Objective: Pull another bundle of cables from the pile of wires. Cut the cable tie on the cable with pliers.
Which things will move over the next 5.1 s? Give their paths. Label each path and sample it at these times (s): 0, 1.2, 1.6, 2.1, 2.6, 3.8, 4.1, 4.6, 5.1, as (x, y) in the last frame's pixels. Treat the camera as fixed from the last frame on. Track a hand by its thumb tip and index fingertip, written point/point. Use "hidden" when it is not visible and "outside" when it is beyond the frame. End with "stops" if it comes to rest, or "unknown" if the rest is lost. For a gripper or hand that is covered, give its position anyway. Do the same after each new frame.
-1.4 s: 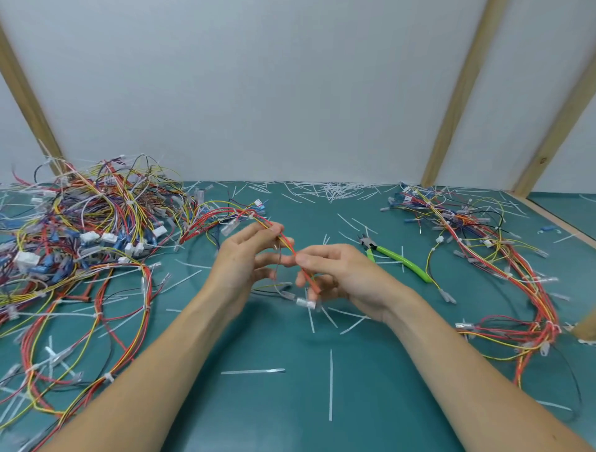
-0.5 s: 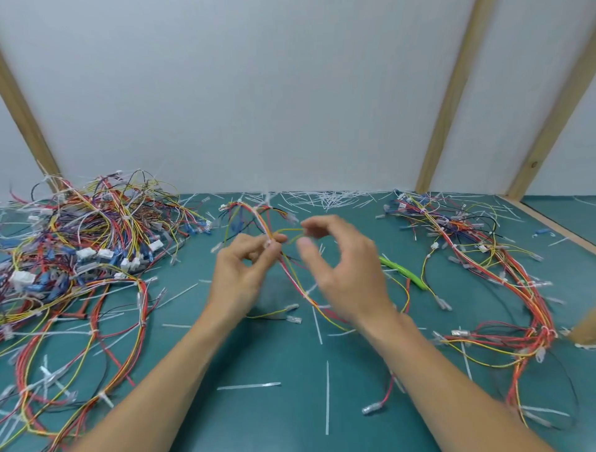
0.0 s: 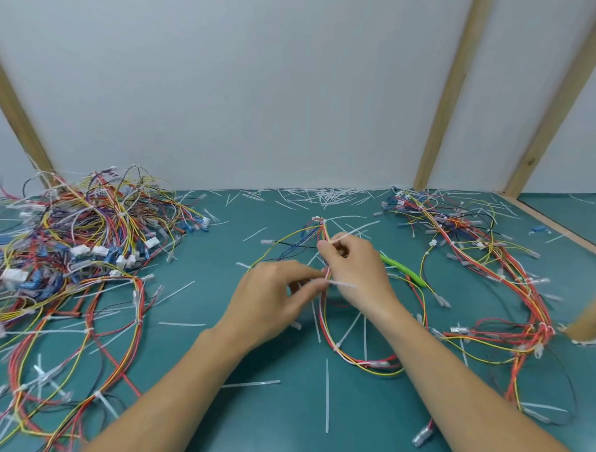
red and yellow cable bundle: (323, 312) (324, 308) (318, 303) (302, 300) (286, 296) (292, 311) stops
green-handled pliers: (389, 266) (389, 266) (389, 266) (389, 266) (376, 265) (337, 229) (302, 254) (303, 260) (306, 258)
left hand: (325, 280)/(326, 282) (265, 228)/(274, 231) (260, 225)/(271, 236) (257, 226)/(263, 229) (234, 224)/(237, 228) (264, 233)/(265, 239) (264, 232)/(262, 238) (262, 230)/(260, 237) (261, 230)/(257, 237)
right hand: (320, 242)/(324, 261) (300, 254)/(294, 264) (290, 265)/(282, 274) (301, 260)/(291, 257) (393, 260)/(390, 256) (332, 219)/(302, 232) (309, 235)/(289, 259) (309, 243)/(294, 262) (309, 245)/(298, 259)

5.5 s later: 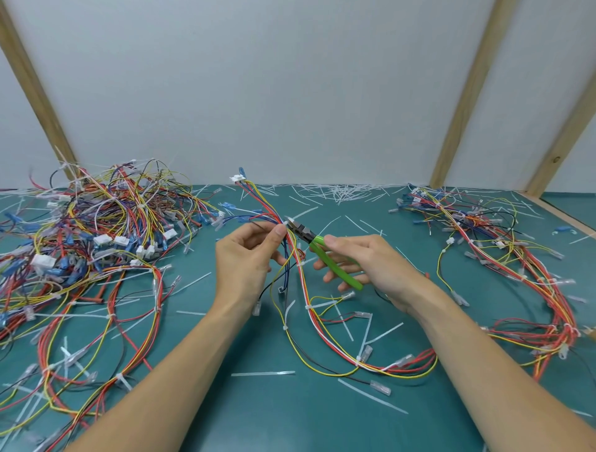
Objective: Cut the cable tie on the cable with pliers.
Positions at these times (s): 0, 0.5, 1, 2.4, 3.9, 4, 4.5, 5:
red and yellow cable bundle: (309, 307) (308, 306) (308, 308) (311, 310) (310, 306) (310, 306) (310, 289) (320, 286)
green-handled pliers: (324, 252) (319, 251) (313, 252) (314, 250) (330, 236) (338, 235) (338, 234) (354, 218)
left hand: (282, 225)/(278, 231) (279, 226)/(276, 233) (277, 232)/(276, 236) (281, 233)/(280, 238) (287, 234)/(284, 238) (288, 233)/(283, 238) (294, 237)/(280, 227) (294, 235)/(287, 249)
right hand: (324, 238)/(312, 252) (320, 234)/(316, 273) (316, 245)/(305, 265) (314, 245)/(309, 265) (317, 243)/(319, 253) (325, 249)/(326, 249) (319, 248)/(323, 245) (331, 239)/(335, 229)

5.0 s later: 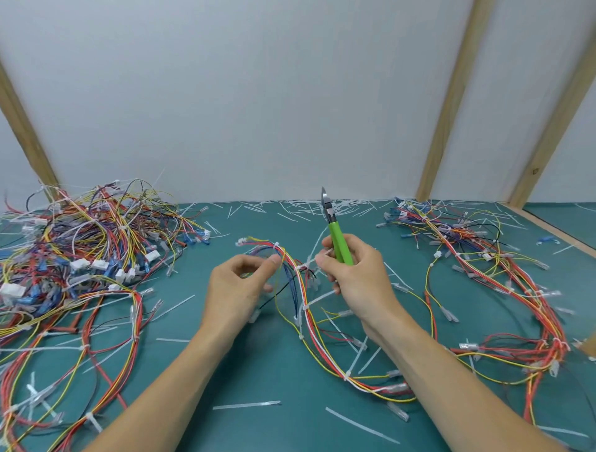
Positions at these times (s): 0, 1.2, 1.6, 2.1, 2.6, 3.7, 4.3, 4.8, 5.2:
red and yellow cable bundle: (306, 307) (299, 301) (293, 295) (288, 294) (288, 295) (292, 311) (296, 312) stops
green-handled pliers: (338, 237) (332, 238) (318, 262) (310, 253) (306, 268) (304, 281) (308, 278) stops
left hand: (278, 254)/(272, 269) (288, 264)/(293, 268) (266, 252)/(269, 257) (261, 252)/(264, 258) (264, 251)/(265, 257) (275, 260)/(274, 269) stops
right hand: (317, 257)/(320, 247) (315, 245)/(314, 244) (306, 251)/(300, 269) (303, 260)/(296, 256) (299, 272)/(299, 283) (297, 265)/(298, 301) (303, 262)/(315, 304) (303, 262)/(318, 304) (304, 262)/(319, 306)

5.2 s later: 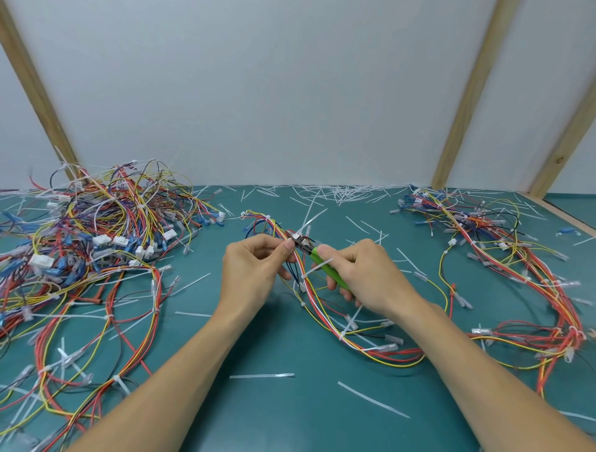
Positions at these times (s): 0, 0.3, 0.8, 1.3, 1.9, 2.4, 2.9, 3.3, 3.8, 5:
red and yellow cable bundle: (310, 292) (310, 292) (310, 291) (310, 288) (306, 283) (306, 283) (314, 281) (319, 273) (313, 269) (301, 272)
green-handled pliers: (322, 258) (322, 259) (323, 258) (318, 254) (341, 226) (324, 238) (324, 244) (338, 236) (345, 232) (323, 267)
left hand: (290, 240)/(291, 254) (291, 240)/(291, 253) (291, 240)/(290, 253) (288, 237)/(288, 247) (282, 235)/(285, 244) (285, 236)/(287, 242) (291, 243)/(291, 239) (305, 249)/(311, 258) (302, 240)/(304, 250) (280, 235)/(284, 244)
right hand: (319, 244)/(332, 287) (318, 244)/(333, 286) (318, 240)/(320, 280) (316, 239)/(317, 272) (318, 247)/(324, 244) (297, 267)/(310, 254) (308, 275)/(313, 257) (314, 265)/(320, 249) (323, 234)/(328, 241) (315, 248)/(309, 278)

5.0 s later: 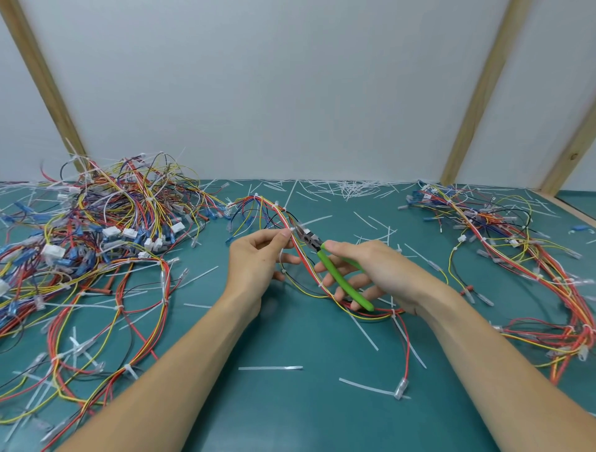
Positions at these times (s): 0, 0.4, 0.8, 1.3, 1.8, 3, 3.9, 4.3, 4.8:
green-handled pliers: (332, 261) (331, 262) (332, 262) (328, 262) (330, 264) (334, 265) (332, 262) (356, 230) (353, 233)
left hand: (289, 229)/(293, 238) (289, 229)/(294, 238) (289, 230)/(293, 239) (292, 229)/(295, 239) (295, 233)/(297, 244) (296, 235)/(298, 246) (301, 233)/(302, 239) (304, 240)/(294, 230) (292, 234)/(283, 227)
right hand: (324, 242)/(317, 272) (323, 243)/(319, 275) (323, 244)/(319, 276) (319, 244)/(316, 274) (318, 246)/(318, 277) (323, 251)/(324, 279) (323, 244)/(326, 273) (336, 241)/(343, 248) (340, 251)/(343, 243)

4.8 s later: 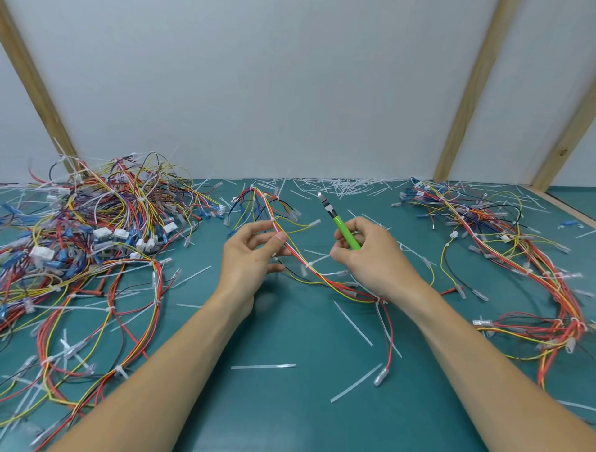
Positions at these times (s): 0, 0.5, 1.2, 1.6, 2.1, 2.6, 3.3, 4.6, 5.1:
red and yellow cable bundle: (303, 260) (317, 255) (284, 241) (286, 243) (290, 243) (294, 245) (296, 248) (293, 248) (289, 247)
green-handled pliers: (346, 231) (354, 212) (328, 256) (325, 266) (326, 266) (327, 267) (329, 269) (332, 247) (357, 230)
left hand: (284, 233)/(275, 226) (317, 241)/(316, 268) (277, 227)/(278, 233) (281, 228)/(281, 233) (288, 232)/(285, 232) (292, 236)/(285, 237) (293, 239)/(286, 240) (290, 234)/(289, 241) (281, 229)/(286, 229)
right hand: (333, 248)/(336, 241) (338, 229)/(343, 220) (320, 236)/(312, 270) (314, 243)/(309, 280) (315, 242)/(311, 276) (317, 249)/(318, 280) (318, 253)/(328, 282) (324, 227)/(328, 260) (338, 246)/(343, 242)

